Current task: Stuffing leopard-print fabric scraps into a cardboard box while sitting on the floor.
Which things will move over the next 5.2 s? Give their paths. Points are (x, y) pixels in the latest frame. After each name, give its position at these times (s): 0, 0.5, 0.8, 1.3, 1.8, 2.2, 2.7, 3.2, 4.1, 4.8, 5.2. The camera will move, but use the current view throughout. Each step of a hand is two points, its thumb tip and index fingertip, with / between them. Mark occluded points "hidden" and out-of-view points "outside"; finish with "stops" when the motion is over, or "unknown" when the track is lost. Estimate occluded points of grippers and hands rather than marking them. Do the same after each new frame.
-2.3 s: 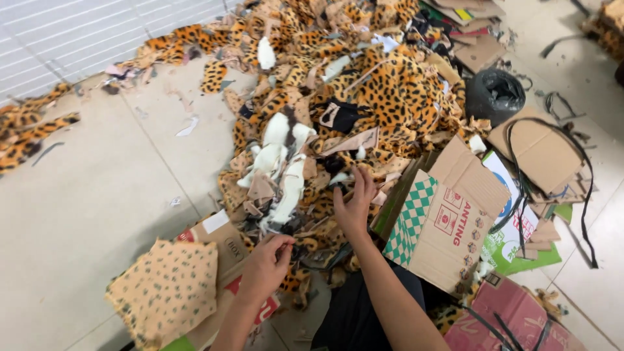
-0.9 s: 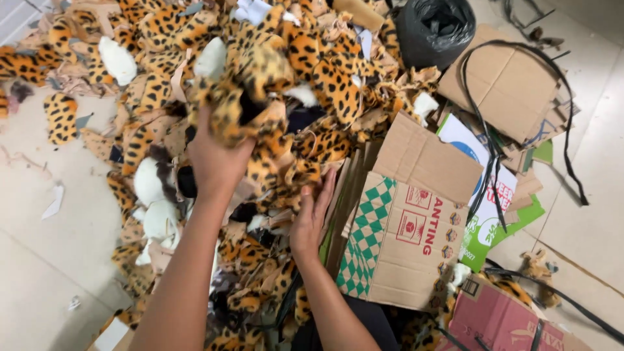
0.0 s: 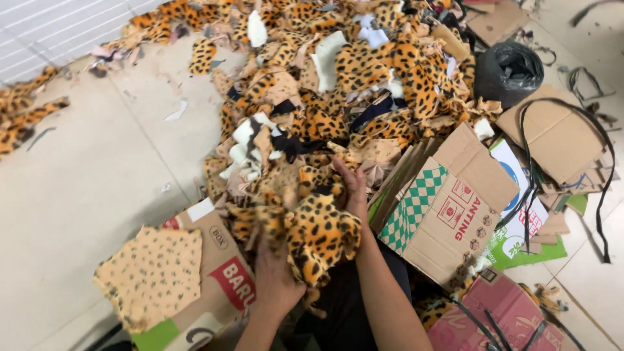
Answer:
bunch of leopard-print fabric scraps: (300, 224) (305, 226) (307, 233) (268, 261) stops
leopard-print fabric piece with tan backing: hidden hidden hidden (308, 248) (307, 265) (245, 284) (234, 303) (211, 306) (195, 243) (190, 238) (189, 232)
left hand: (308, 274)/(289, 236) (312, 254)/(308, 224) (320, 276)/(318, 234) (279, 279)/(284, 274) (262, 284)/(266, 285) (191, 311)/(210, 291) (150, 340)/(162, 315) (162, 334)/(175, 317) (127, 270)/(125, 266) (159, 268)/(152, 268) (178, 279)/(177, 274)
right hand: (364, 170)/(332, 161) (353, 236)/(363, 220) (375, 231)/(379, 234) (298, 292)/(302, 274) (320, 276)/(324, 260) outside/(211, 311) (215, 315)/(209, 314) outside/(168, 314) (197, 238)/(213, 213) (187, 276)/(180, 253) (197, 285)/(185, 263)

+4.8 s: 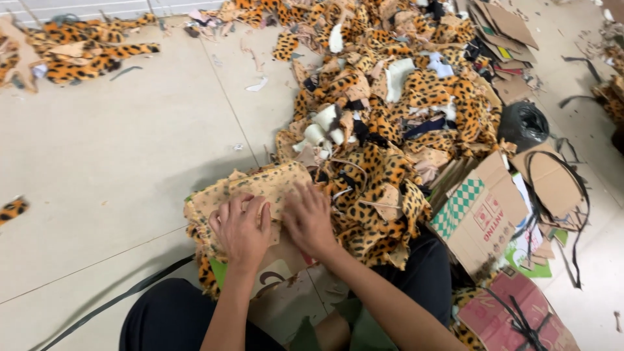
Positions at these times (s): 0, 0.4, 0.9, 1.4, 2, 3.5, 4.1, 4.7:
long leopard-print fabric piece with tan backing: hidden hidden (391, 205) (349, 214) (250, 246) (253, 242) stops
small square leopard-print fabric piece: hidden hidden hidden hidden hidden (402, 174) (324, 268) (289, 268)
left hand: (268, 201)/(263, 199) (279, 214)/(280, 210) (379, 207)/(380, 205) (330, 187)/(332, 180) (204, 266)/(204, 255) (342, 249)/(342, 244) (303, 266)/(303, 259) (258, 274)/(261, 269)
right hand: (283, 215)/(283, 193) (293, 223)/(291, 200) (405, 204)/(400, 190) (356, 236)/(366, 231) (293, 227)/(294, 224) (410, 191)/(411, 186) (339, 250)/(333, 243) (303, 248)/(305, 231)

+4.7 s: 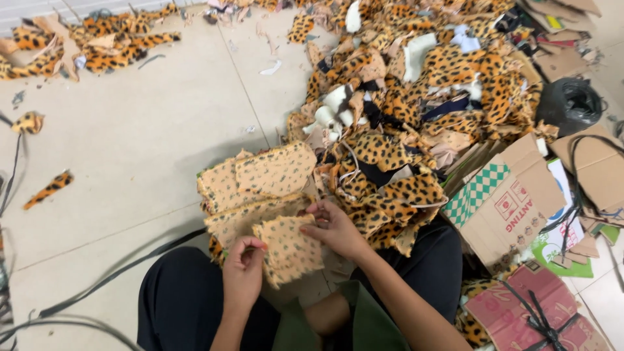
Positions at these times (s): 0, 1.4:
small square leopard-print fabric piece: (290, 249) (242, 239)
left hand: (261, 252)/(263, 247) (294, 222)/(289, 205)
right hand: (304, 230)/(308, 214) (344, 192)/(349, 177)

